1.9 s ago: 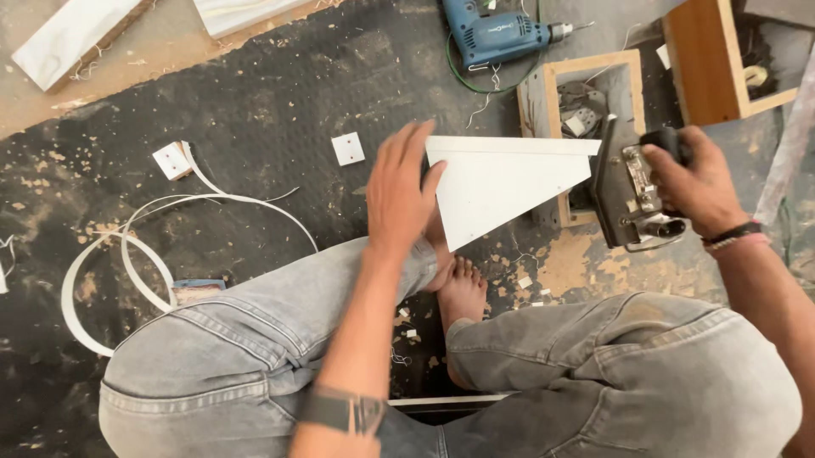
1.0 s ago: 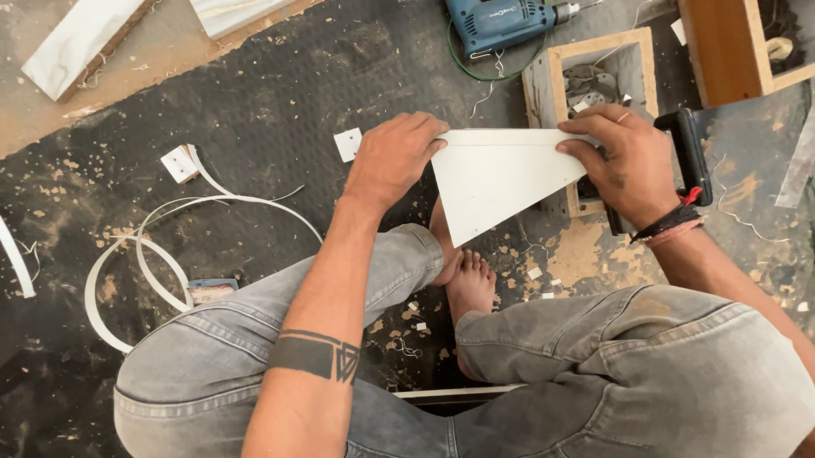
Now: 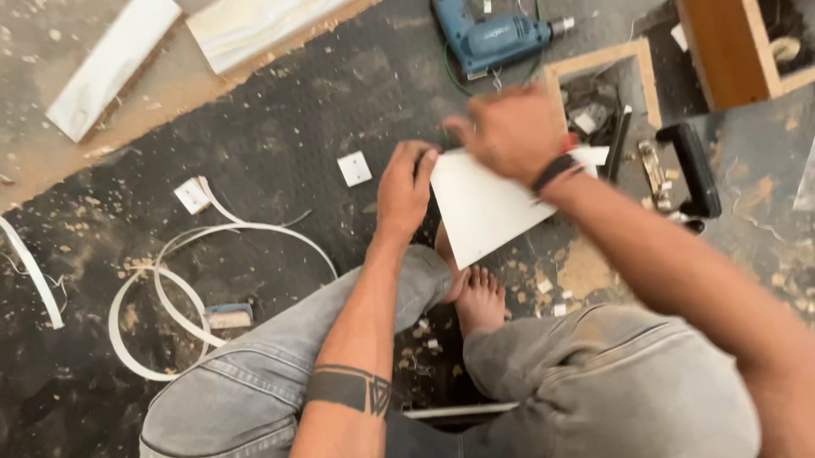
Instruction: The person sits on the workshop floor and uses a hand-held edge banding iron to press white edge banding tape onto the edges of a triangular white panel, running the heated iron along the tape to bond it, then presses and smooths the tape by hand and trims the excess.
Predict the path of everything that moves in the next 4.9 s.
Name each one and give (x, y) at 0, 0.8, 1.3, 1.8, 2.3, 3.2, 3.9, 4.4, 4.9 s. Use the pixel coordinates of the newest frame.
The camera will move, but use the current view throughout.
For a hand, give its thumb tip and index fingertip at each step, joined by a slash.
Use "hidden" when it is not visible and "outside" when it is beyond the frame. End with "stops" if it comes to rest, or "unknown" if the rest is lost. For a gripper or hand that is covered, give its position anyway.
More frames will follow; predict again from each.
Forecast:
triangular white panel: (494, 197) (512, 211) (514, 215) (522, 213) (511, 208) (507, 199) (525, 179) (523, 186) (523, 186)
white edge banding strip: (244, 224) (244, 224) (244, 224) (244, 224) (244, 224) (244, 224) (244, 224) (275, 222) (638, 227)
left hand: (433, 152)/(434, 151) (423, 163)/(446, 156) (447, 197)/(477, 206) (441, 214)/(470, 231) (432, 205)/(467, 218) (433, 191)/(465, 204) (387, 155)/(410, 163) (323, 181)/(320, 173) (461, 159)/(461, 151)
right hand: (451, 119)/(482, 119) (410, 149)/(441, 137) (406, 152)/(433, 141) (520, 144)/(555, 141) (618, 87)/(585, 122) (612, 152)/(613, 143) (603, 172)/(617, 148) (650, 212)/(661, 197) (565, 223)/(563, 178)

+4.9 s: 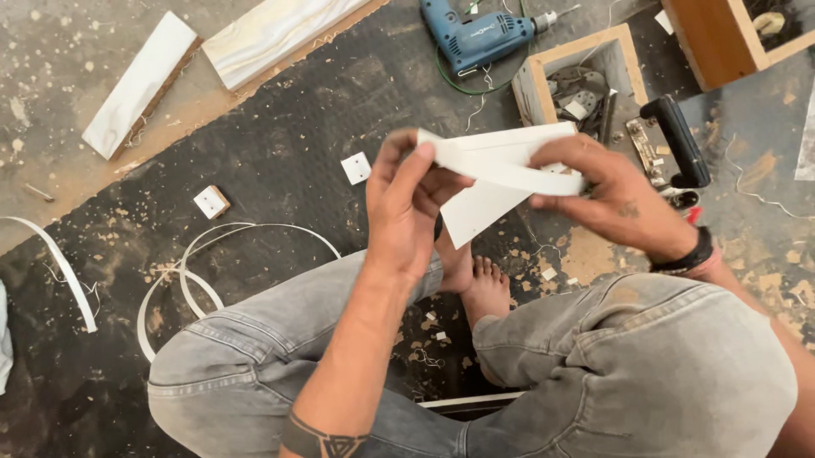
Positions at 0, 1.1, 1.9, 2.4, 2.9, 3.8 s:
metal iron with black handle: (653, 153) (653, 153) (663, 194) (650, 198) (643, 180) (566, 175)
triangular white panel: (497, 176) (485, 178) (482, 175) (486, 168) (498, 165) (507, 159)
white edge banding strip: (497, 172) (534, 201) (528, 181) (527, 175) (516, 176) (489, 204)
left hand: (424, 150)/(425, 142) (534, 209)/(535, 183) (536, 201)/(532, 183) (542, 191)/(537, 178) (556, 192)/(554, 172) (538, 216)/(530, 208)
right hand: (535, 207)/(530, 164) (597, 150)/(610, 129) (695, 164)/(699, 171) (691, 180)/(708, 160) (675, 165)/(698, 133) (609, 187)/(622, 148)

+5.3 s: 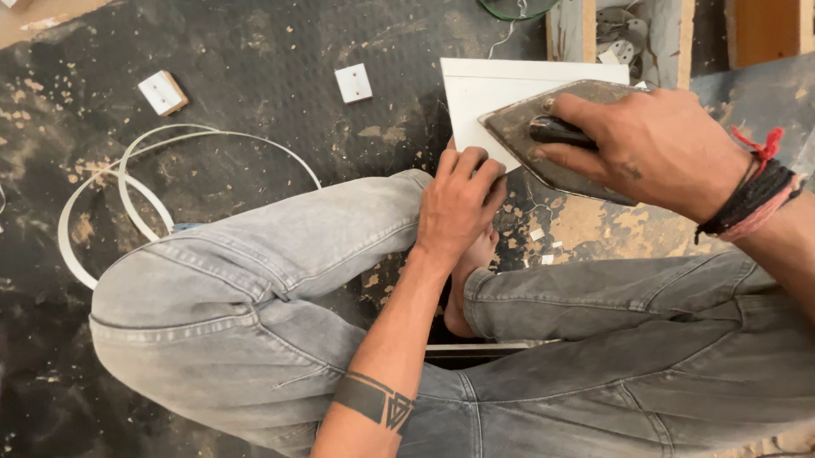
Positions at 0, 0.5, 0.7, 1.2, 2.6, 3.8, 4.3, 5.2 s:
metal iron with black handle: (567, 137) (540, 145) (534, 147) (523, 149) (571, 130) (520, 144) (550, 135) (660, 134)
triangular white panel: (507, 102) (519, 97) (523, 95) (527, 87) (505, 102) (517, 84) (511, 94) (506, 103)
white edge banding strip: (512, 160) (499, 173) (493, 176) (489, 177) (506, 159) (484, 172) (501, 157) (538, 133)
left hand: (501, 182)/(497, 171) (489, 192)/(483, 176) (483, 191)/(472, 169) (480, 179)/(471, 176) (463, 176)/(452, 175) (464, 171)/(454, 167) (463, 170)/(453, 169) (468, 153)/(459, 156)
right hand: (550, 156)/(572, 118) (530, 152)/(555, 120) (521, 148)/(548, 120) (507, 148)/(531, 120) (553, 130)/(580, 97) (500, 143)/(523, 114) (537, 138)/(552, 112) (668, 97)/(677, 102)

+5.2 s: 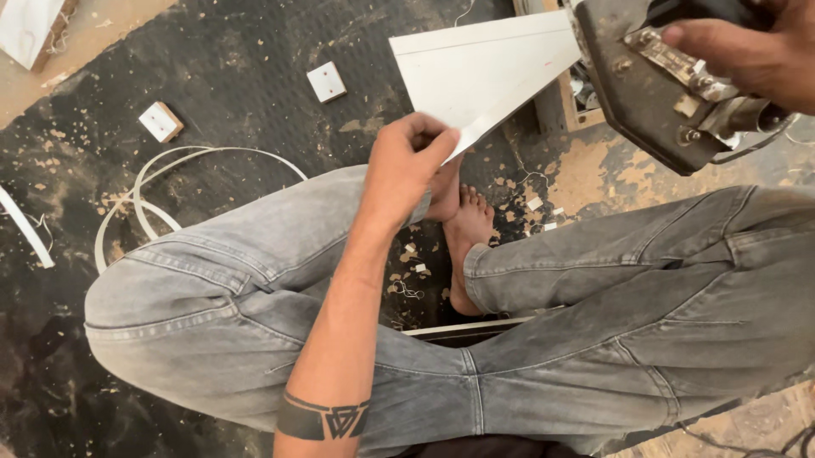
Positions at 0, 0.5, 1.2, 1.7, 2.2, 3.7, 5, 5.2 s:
metal iron with black handle: (669, 79) (573, 88) (479, 137) (481, 140) (483, 140) (482, 141) (538, 122) (562, 107)
triangular white panel: (474, 76) (471, 82) (487, 61) (494, 60) (503, 53) (492, 63) (492, 63) (489, 73)
white edge banding strip: (509, 102) (501, 123) (616, 42) (625, 40) (631, 33) (617, 44) (617, 44) (508, 128)
left hand: (455, 135)/(450, 139) (454, 154)/(445, 156) (469, 158)/(463, 147) (475, 155)/(468, 142) (479, 148)/(477, 136) (431, 134)/(419, 113) (460, 155)/(460, 146) (472, 146)/(460, 146)
right hand: (669, 36)/(684, 39) (567, 71)/(594, 43) (483, 116)/(517, 94) (490, 115)/(527, 89) (492, 109)/(530, 89) (486, 117)/(520, 91) (539, 116)/(567, 82) (571, 110)/(601, 73)

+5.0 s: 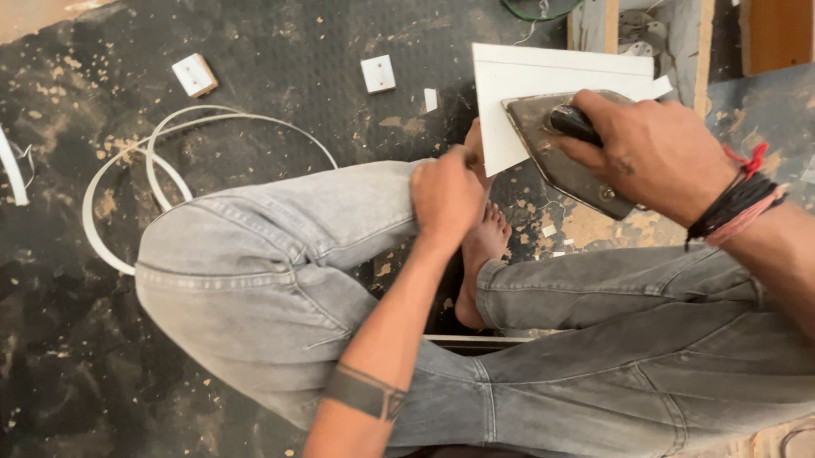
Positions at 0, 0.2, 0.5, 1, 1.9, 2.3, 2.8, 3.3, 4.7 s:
metal iron with black handle: (576, 146) (600, 136) (660, 125) (723, 163) (740, 130) stops
triangular white panel: (537, 87) (537, 93) (540, 98) (550, 99) (538, 108) (520, 121) (515, 106) (535, 114) (525, 111)
white edge banding strip: (516, 158) (529, 151) (547, 141) (564, 136) (548, 150) (504, 176) (581, 138) (546, 156) (534, 159)
left hand: (471, 169)/(471, 160) (487, 161)/(473, 160) (488, 171)/(474, 168) (489, 187)/(478, 157) (476, 199)/(474, 179) (471, 201)/(469, 187) (571, 106)/(591, 60) (495, 125)/(483, 84) (453, 143)/(460, 148)
right hand: (561, 144)/(591, 119) (589, 145)/(620, 117) (650, 143)/(668, 113) (717, 136)/(735, 131) (566, 54)/(584, 11) (465, 133)/(476, 74) (606, 41)/(618, 3) (594, 52)/(616, 15) (544, 71)/(569, 19)

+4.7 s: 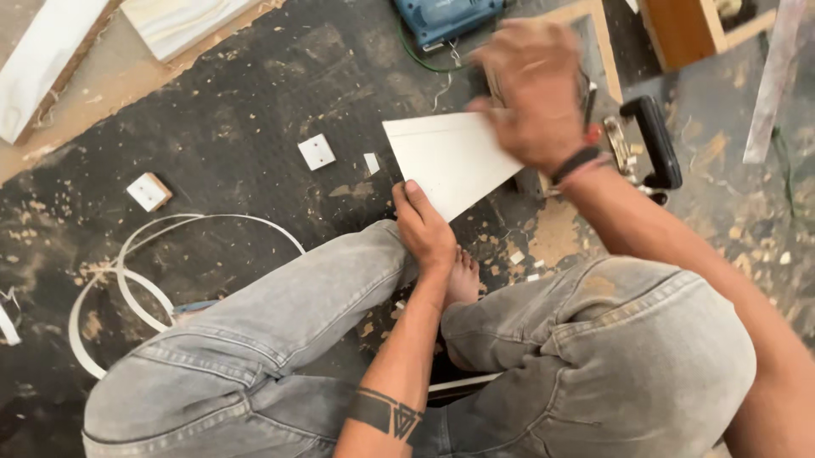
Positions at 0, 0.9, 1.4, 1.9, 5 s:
triangular white panel: (452, 158) (465, 147) (476, 144) (455, 160) (501, 171)
white edge banding strip: (490, 182) (512, 158) (513, 162) (493, 185) hidden
left hand: (409, 185)/(419, 186) (423, 182)/(431, 183) (429, 180)/(435, 180) (432, 187)/(429, 183) (232, 191)/(232, 183)
right hand: (475, 103)/(484, 55) (567, 110)/(585, 104) (609, 77)/(606, 63) (441, 137)/(439, 79) (612, 178)/(608, 174)

